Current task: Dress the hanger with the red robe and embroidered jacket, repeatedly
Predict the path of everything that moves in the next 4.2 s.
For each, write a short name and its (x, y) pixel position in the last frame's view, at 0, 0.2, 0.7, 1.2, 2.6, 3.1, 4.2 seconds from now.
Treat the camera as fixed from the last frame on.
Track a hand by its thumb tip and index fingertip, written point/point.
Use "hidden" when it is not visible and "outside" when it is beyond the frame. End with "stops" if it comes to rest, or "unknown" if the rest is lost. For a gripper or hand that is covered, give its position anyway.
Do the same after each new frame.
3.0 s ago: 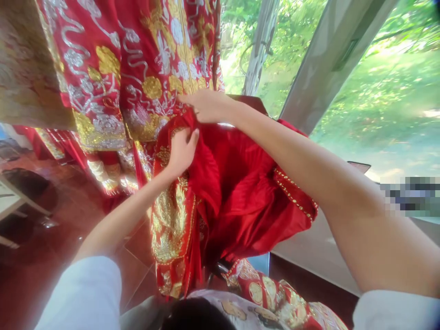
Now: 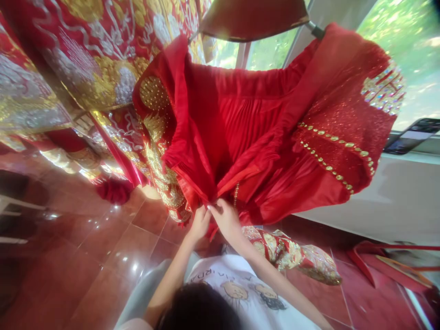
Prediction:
red robe with gold trim and drawstring: (247, 147) (249, 143) (242, 144) (240, 147) (240, 147) (237, 144) (237, 153)
left hand: (212, 207)/(212, 215) (213, 208)/(214, 216) (215, 209)/(216, 217) (209, 192)/(214, 197) (222, 193)/(217, 192) (215, 159)/(207, 157) (220, 204)/(218, 211)
right hand: (210, 206)/(211, 209) (212, 207)/(213, 212) (216, 198)/(220, 210) (214, 190)/(212, 202) (216, 160)/(209, 174) (227, 163)/(230, 160) (219, 181)/(216, 182)

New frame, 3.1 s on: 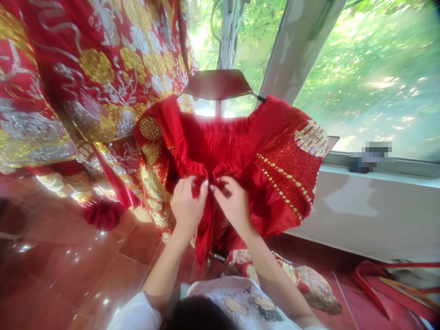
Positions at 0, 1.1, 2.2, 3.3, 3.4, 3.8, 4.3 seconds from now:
red robe with gold trim and drawstring: (220, 170) (221, 177) (223, 176) (222, 174) (221, 175) (214, 187) (218, 176)
left hand: (202, 183)/(196, 181) (209, 225)/(208, 233) (200, 196)/(194, 185) (187, 194)/(188, 188) (202, 197)/(208, 201) (161, 173)/(158, 177) (167, 162)/(166, 167)
right hand: (212, 186)/(216, 183) (206, 203)/(204, 203) (203, 207)/(209, 217) (200, 205)/(202, 212) (202, 205)/(201, 211) (243, 188)/(239, 187) unknown

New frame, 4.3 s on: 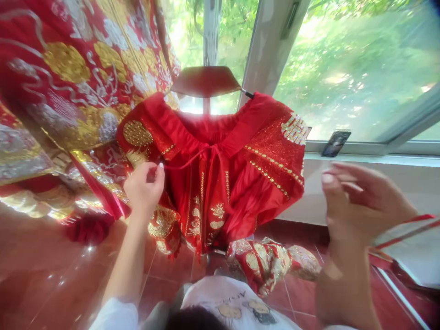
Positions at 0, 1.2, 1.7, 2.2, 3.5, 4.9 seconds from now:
red robe with gold trim and drawstring: (213, 174) (213, 167) (213, 177) (217, 175) (221, 175) (231, 180)
left hand: (160, 165)/(159, 171) (195, 161)/(189, 157) (188, 159)/(180, 155) (188, 162)/(181, 155) (211, 158)/(212, 157) (190, 119)/(190, 124)

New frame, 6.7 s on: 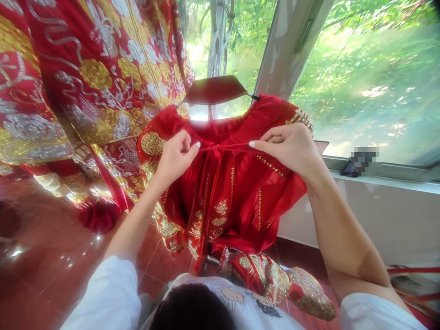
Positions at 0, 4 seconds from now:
red robe with gold trim and drawstring: (220, 182) (202, 191)
red and gold embroidered jacket: (272, 279) (64, 241)
left hand: (196, 146)/(185, 150) (99, 258)/(63, 245)

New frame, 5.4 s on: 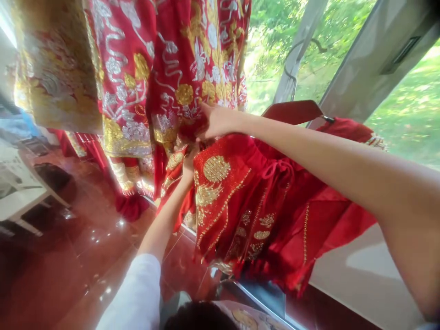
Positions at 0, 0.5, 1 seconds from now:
red and gold embroidered jacket: (175, 179) (182, 156) (213, 188)
right hand: (203, 140)/(200, 125) (214, 106)/(210, 107) (250, 98)/(243, 105)

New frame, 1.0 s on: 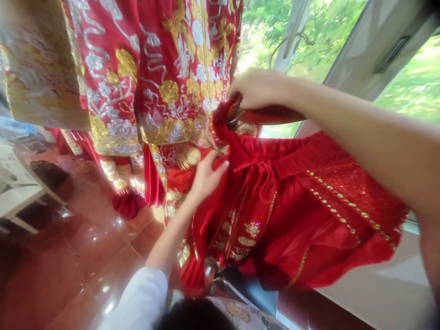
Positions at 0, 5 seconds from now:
red and gold embroidered jacket: (199, 188) (369, 111)
left hand: (223, 161)/(222, 159) (339, 95)/(333, 98)
right hand: (236, 96)/(229, 104) outside

